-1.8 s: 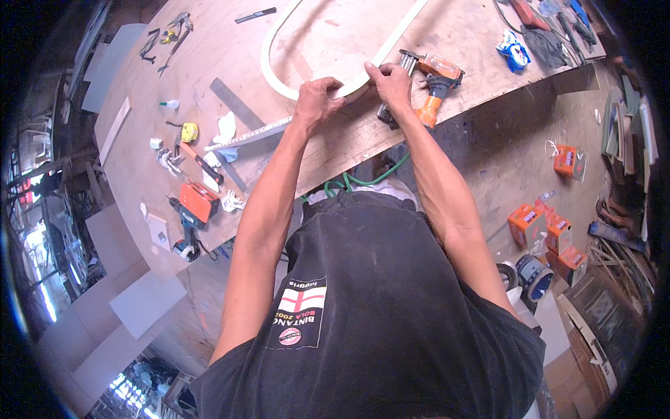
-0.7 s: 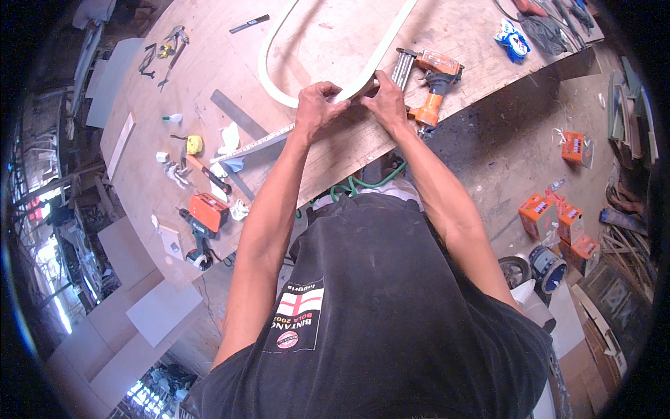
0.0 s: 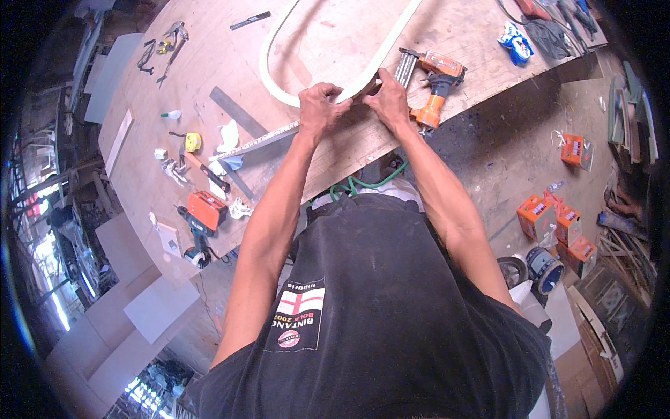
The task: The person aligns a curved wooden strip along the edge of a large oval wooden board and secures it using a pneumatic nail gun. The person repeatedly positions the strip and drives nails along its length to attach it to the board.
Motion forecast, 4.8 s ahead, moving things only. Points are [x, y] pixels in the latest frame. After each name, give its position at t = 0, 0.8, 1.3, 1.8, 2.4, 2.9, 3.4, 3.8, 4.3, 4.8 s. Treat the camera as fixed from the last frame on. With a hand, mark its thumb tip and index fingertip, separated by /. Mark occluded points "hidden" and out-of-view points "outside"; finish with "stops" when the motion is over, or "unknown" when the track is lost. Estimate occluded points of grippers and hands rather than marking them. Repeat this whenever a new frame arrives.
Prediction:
orange pneumatic nail gun: [433, 84] [433, 84] [433, 84] [433, 84] [433, 84] [433, 84] [433, 84] [433, 84] [437, 90] [425, 112]
left hand: [348, 102]/[339, 92] [346, 113]/[335, 75] [307, 139]/[295, 120] [300, 129]/[298, 123] [301, 130]/[298, 121] [307, 133]/[291, 113] [349, 108]/[345, 94] [349, 107]/[346, 95] [352, 110]/[350, 97] [355, 112]/[353, 98]
right hand: [366, 96]/[376, 76] [365, 98]/[376, 74] [367, 98]/[376, 76] [368, 99]/[376, 78] [367, 100]/[377, 78] [366, 100]/[378, 76] [367, 99]/[377, 76] [366, 101]/[378, 77] [437, 96]/[449, 101] [418, 106]/[434, 94]

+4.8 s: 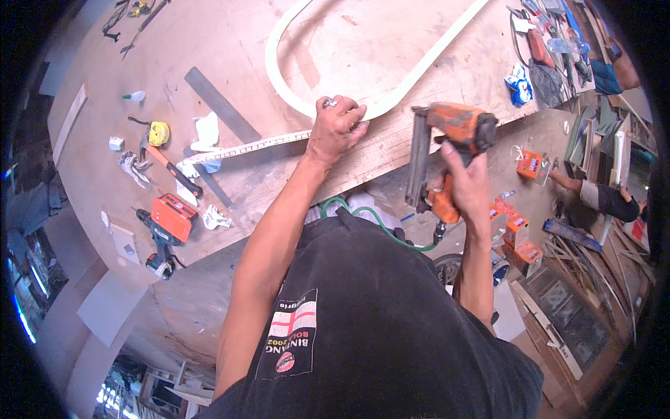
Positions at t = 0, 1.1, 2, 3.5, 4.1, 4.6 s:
orange pneumatic nail gun: [448, 152] [416, 145] [414, 147] [448, 117] [440, 103] [460, 115]
left hand: [363, 125]/[365, 111] [370, 126]/[373, 110] [367, 125]/[370, 113] [355, 111]/[354, 92] [354, 115]/[347, 87] [330, 127]/[322, 102]
right hand: [445, 146]/[455, 132] [407, 143]/[421, 120] [404, 148]/[416, 124] [455, 104]/[449, 98] [444, 99]/[447, 117] [368, 114]/[367, 101]

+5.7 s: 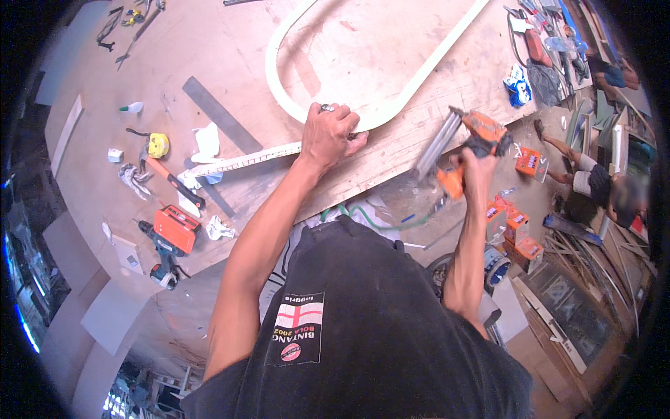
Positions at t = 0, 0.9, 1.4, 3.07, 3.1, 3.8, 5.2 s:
orange pneumatic nail gun: [466, 147] [411, 157] [409, 157] [418, 177] [416, 175] [405, 162] [435, 106]
notched flexible wooden strip: [287, 150] [291, 152] [291, 152] [267, 155] [268, 154] [278, 151] [276, 144]
left hand: [362, 135]/[352, 127] [367, 137]/[359, 131] [366, 137]/[358, 132] [337, 141]/[334, 126] [338, 142]/[334, 127] [343, 141]/[341, 127] [341, 124]/[338, 116]
right hand: [465, 147]/[468, 143] [406, 165]/[420, 142] [405, 164]/[418, 137] [407, 182]/[437, 158] [404, 180]/[433, 156] [396, 169]/[424, 141] [440, 97]/[435, 103]

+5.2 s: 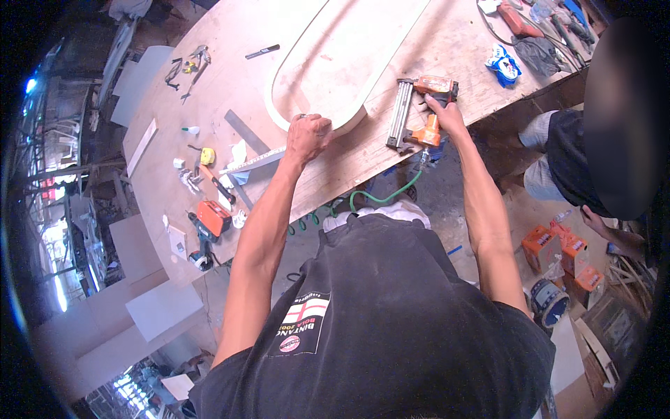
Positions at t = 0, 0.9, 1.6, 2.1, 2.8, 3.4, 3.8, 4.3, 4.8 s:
orange pneumatic nail gun: [424, 109] [416, 106] [438, 113] [419, 109] stops
metal carpenter's square: [247, 133] [247, 133] [247, 133] [247, 133] [252, 136] [238, 155] [239, 158] [210, 163] [204, 159]
white rag: [239, 154] [239, 154] [239, 154] [239, 154] [239, 154] [239, 154] [241, 171] [226, 195] [230, 182]
left hand: [330, 134]/[328, 128] [340, 133]/[326, 129] [263, 169]/[235, 172] [235, 160]/[214, 175] [276, 143]/[265, 118] [245, 163]/[240, 150] [244, 173]/[244, 167] [223, 191]/[229, 183] [231, 188]/[230, 180]
right hand: [426, 99]/[431, 109] [420, 102]/[438, 117] [445, 110]/[460, 132] [336, 136]/[337, 107] [334, 146]/[329, 127] [341, 147]/[335, 128] [340, 146]/[334, 128] [335, 149]/[334, 130] [331, 149]/[330, 131]

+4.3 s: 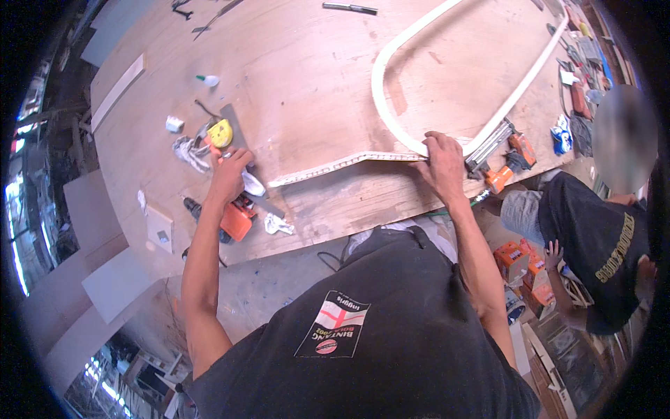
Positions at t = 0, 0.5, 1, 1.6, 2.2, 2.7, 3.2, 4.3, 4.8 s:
notched flexible wooden strip: [361, 157] [361, 157] [362, 155] [359, 157] [355, 156] [355, 145] [355, 138] [343, 128] [351, 132]
large white oval wooden frame: [471, 67] [469, 63] [473, 68] [469, 66] [470, 69] [468, 71] [468, 72] [487, 75] [498, 95]
metal carpenter's square: [237, 136] [271, 159] stops
white rag: [252, 183] [271, 171] [204, 151] [214, 153] stops
left hand: [240, 173]/[251, 163] [264, 177]/[264, 166] [208, 160]/[207, 153] [186, 140]/[173, 135] [285, 179]/[285, 172] [280, 130]/[285, 126] [285, 116]/[290, 108] [385, 150]/[401, 131] [388, 144]/[411, 130]
right hand: [416, 163]/[425, 144] [415, 163]/[423, 145] [413, 163]/[425, 143] [415, 161]/[421, 144] [412, 163]/[422, 145] [410, 161]/[420, 146] [410, 159]/[421, 146] [407, 157]/[415, 138] [490, 159]/[500, 162]

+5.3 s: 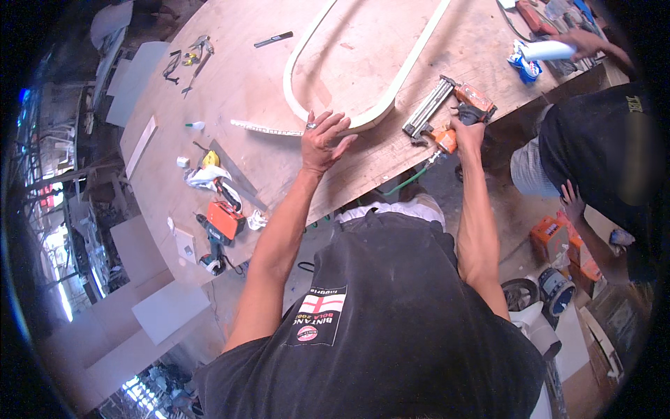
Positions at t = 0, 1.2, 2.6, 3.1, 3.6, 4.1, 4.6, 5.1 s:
orange pneumatic nail gun: [452, 113] [416, 146] [378, 144] [373, 141] [369, 140] [370, 140] [400, 153] [411, 163]
large white oval wooden frame: [366, 46] [340, 62] [348, 66] stops
left hand: [352, 136]/[349, 122] [357, 137]/[352, 126] [365, 130]/[364, 117] [370, 132]/[369, 120] [368, 132]/[367, 121] [368, 145]/[363, 99] [371, 133]/[366, 118] [360, 133]/[360, 119]
right hand: [452, 119]/[464, 120] [406, 152]/[425, 138] [368, 141]/[393, 123] [363, 135]/[386, 118] [360, 134]/[382, 121] [361, 133]/[382, 119] [396, 140]/[416, 133] [403, 152]/[428, 142]

